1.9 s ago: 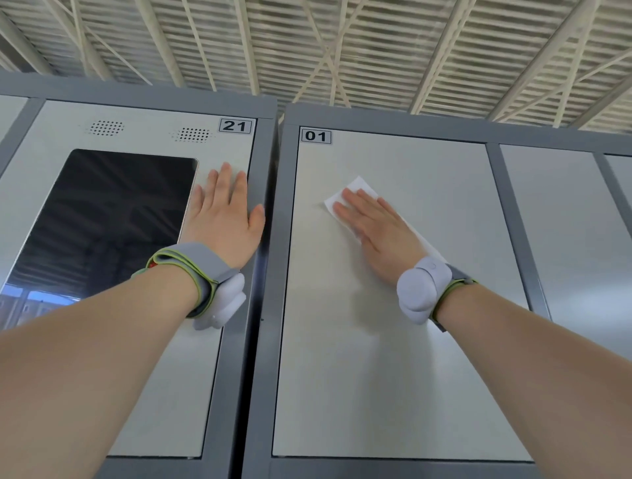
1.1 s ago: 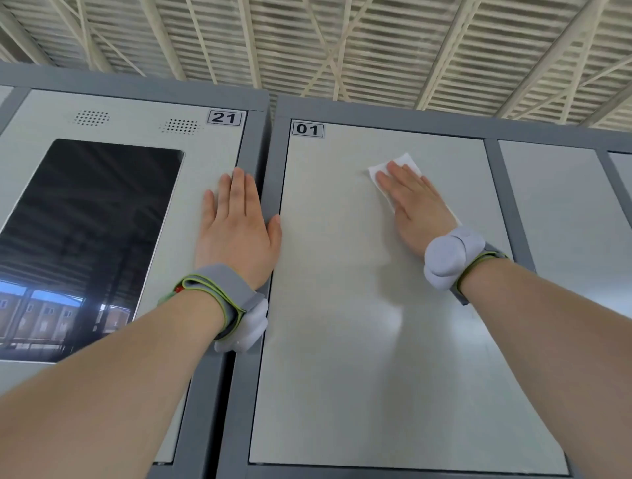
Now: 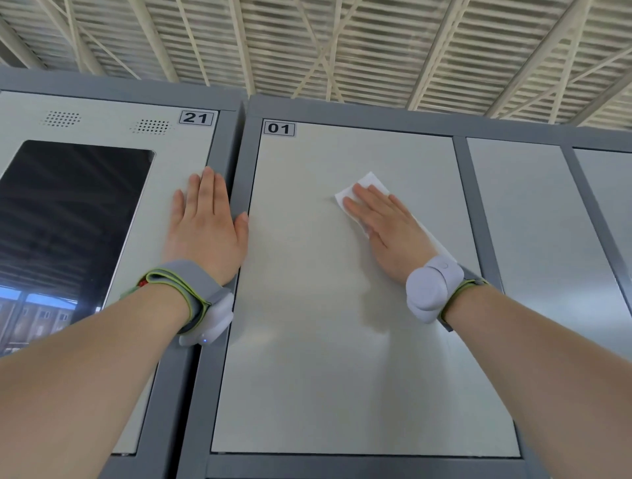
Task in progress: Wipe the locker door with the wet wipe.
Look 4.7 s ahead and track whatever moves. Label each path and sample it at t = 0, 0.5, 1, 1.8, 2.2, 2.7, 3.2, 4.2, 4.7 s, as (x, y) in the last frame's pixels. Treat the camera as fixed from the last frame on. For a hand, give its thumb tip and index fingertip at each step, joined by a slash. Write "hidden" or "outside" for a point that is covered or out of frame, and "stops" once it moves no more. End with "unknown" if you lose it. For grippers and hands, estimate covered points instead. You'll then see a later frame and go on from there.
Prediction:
white wet wipe: (362, 193) (390, 182) (424, 182) (429, 182) (454, 185) (425, 210) (404, 202) (407, 210) (366, 219)
left hand: (237, 210)/(211, 171) (259, 211)/(228, 173) (272, 222)/(243, 185) (277, 224)/(244, 187) (277, 224)/(244, 186) (272, 223)/(243, 186) (272, 223)/(244, 186) (271, 225)/(249, 184) (266, 229)/(248, 184)
right hand: (377, 223)/(345, 192) (398, 212)/(374, 175) (428, 210)/(407, 172) (434, 212)/(413, 173) (456, 215)/(438, 175) (438, 244)/(410, 207) (417, 234)/(390, 197) (413, 240)/(390, 204) (379, 255)/(351, 219)

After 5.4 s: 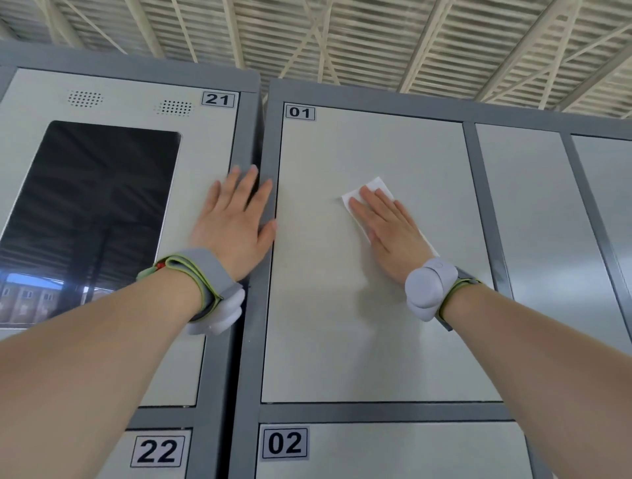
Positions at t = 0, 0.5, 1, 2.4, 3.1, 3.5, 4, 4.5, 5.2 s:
white wet wipe: (368, 197) (337, 195) (318, 184) (291, 197) (291, 214) (300, 203) (309, 234) (320, 243) (349, 235)
left hand: (277, 217)/(265, 177) (227, 212)/(215, 175) (224, 216)/(214, 177) (212, 220)/(211, 185) (210, 221)/(210, 184) (208, 224)/(209, 187) (207, 226)/(208, 190) (210, 227)/(207, 190) (207, 227)/(204, 194)
right hand: (379, 225)/(353, 192) (352, 229)/(321, 193) (328, 215)/(302, 181) (308, 230)/(275, 199) (306, 249)/(273, 219) (310, 234)/(284, 203) (322, 271)/(293, 240) (334, 281)/(303, 248) (353, 269)/(330, 237)

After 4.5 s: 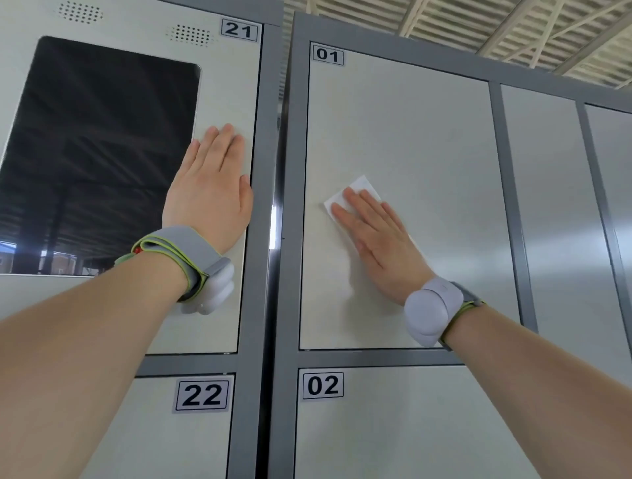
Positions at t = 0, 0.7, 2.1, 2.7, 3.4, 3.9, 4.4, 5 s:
white wet wipe: (352, 198) (381, 191) (433, 175) (455, 182) (457, 174) (460, 187) (452, 200) (451, 211)
left hand: (242, 173)/(232, 134) (236, 175)/(229, 138) (308, 205)/(289, 167) (306, 204)/(289, 168) (300, 199)/(289, 162) (325, 206)/(305, 169) (325, 212)/(304, 175) (324, 212)/(306, 173)
right hand: (364, 237)/(333, 202) (385, 224)/(360, 193) (432, 203)/(414, 170) (458, 214)/(434, 179) (455, 204)/(439, 169) (461, 218)/(442, 183) (458, 232)/(435, 198) (460, 249)/(434, 215)

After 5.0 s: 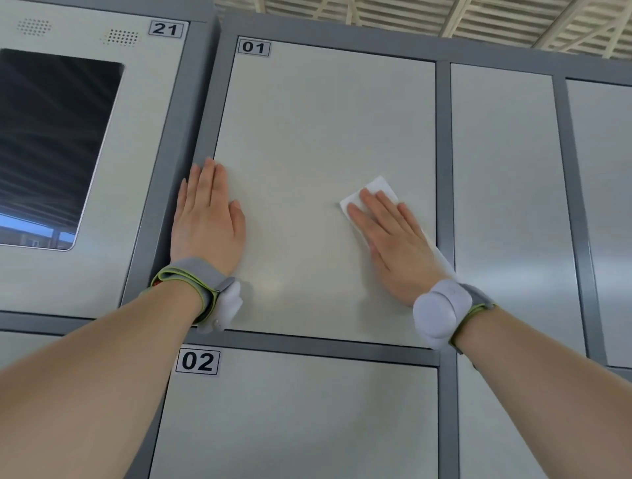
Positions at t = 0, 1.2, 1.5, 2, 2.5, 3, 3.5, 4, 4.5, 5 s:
white wet wipe: (369, 198) (393, 194) (396, 206) (409, 218) (404, 193) (365, 221) (320, 225) (298, 198) (305, 180) (267, 211)
left hand: (229, 198)/(213, 160) (227, 199)/(212, 161) (226, 199)/(211, 161) (229, 205)/(213, 166) (229, 210)/(213, 167) (193, 220)/(184, 174) (163, 225)/(148, 183) (158, 225)/(148, 183) (151, 224)/(149, 184) (146, 224)/(148, 185)
right hand: (381, 240)/(352, 203) (397, 232)/(376, 189) (404, 244)/(380, 205) (405, 255)/(390, 216) (397, 226)/(386, 184) (369, 262)/(347, 218) (325, 267)/(304, 226) (299, 236)/(283, 194) (304, 215)/(290, 174) (276, 253)/(250, 215)

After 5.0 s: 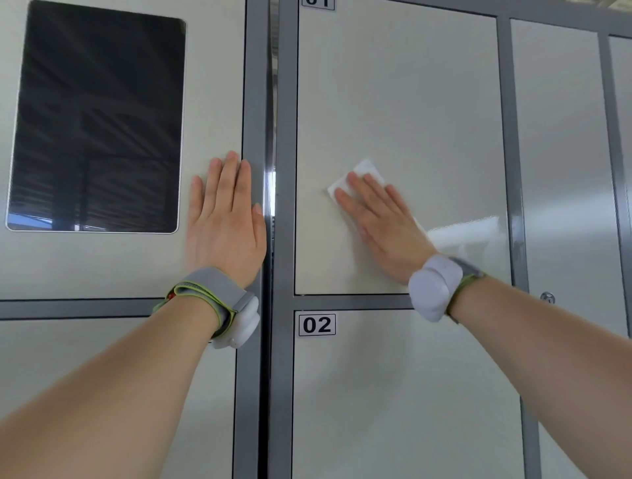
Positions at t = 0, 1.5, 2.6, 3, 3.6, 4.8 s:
white wet wipe: (357, 182) (337, 170) (310, 239) (328, 197) (323, 260) (336, 267)
left hand: (251, 201)/(237, 161) (228, 209)/(212, 166) (222, 215)/(211, 170) stops
right hand: (366, 222)/(339, 186) (349, 212)/(320, 167) (353, 283)/(293, 245) (359, 242)/(308, 195) (368, 290)/(306, 263) (375, 305)/(317, 274)

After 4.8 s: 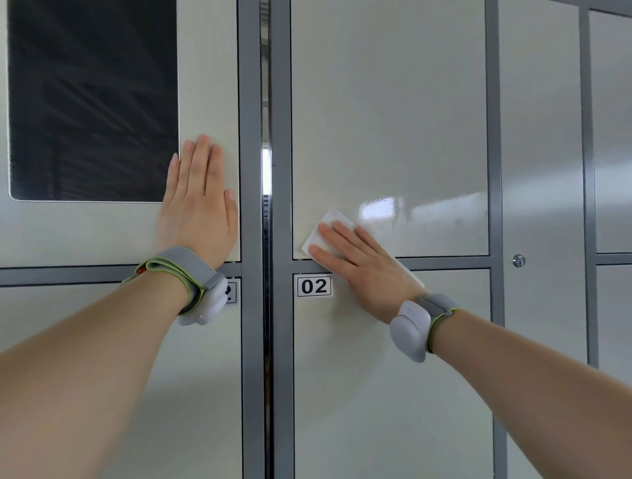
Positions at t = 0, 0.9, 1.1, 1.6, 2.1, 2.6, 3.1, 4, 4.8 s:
white wet wipe: (330, 234) (386, 196) (376, 221) (402, 204) (426, 212) (422, 238) (440, 229) (464, 222) (483, 211)
left hand: (223, 187)/(208, 142) (256, 190)/(241, 144) (280, 210)/(264, 170) (286, 216)/(270, 179) stops
right hand: (366, 268)/(313, 241) (397, 231)/(371, 181) (398, 256)/(359, 216) (402, 239)/(383, 204) (413, 248)/(410, 208) (410, 280)/(404, 240) (419, 264)/(425, 221) (436, 257)/(447, 214) (444, 243)/(468, 203)

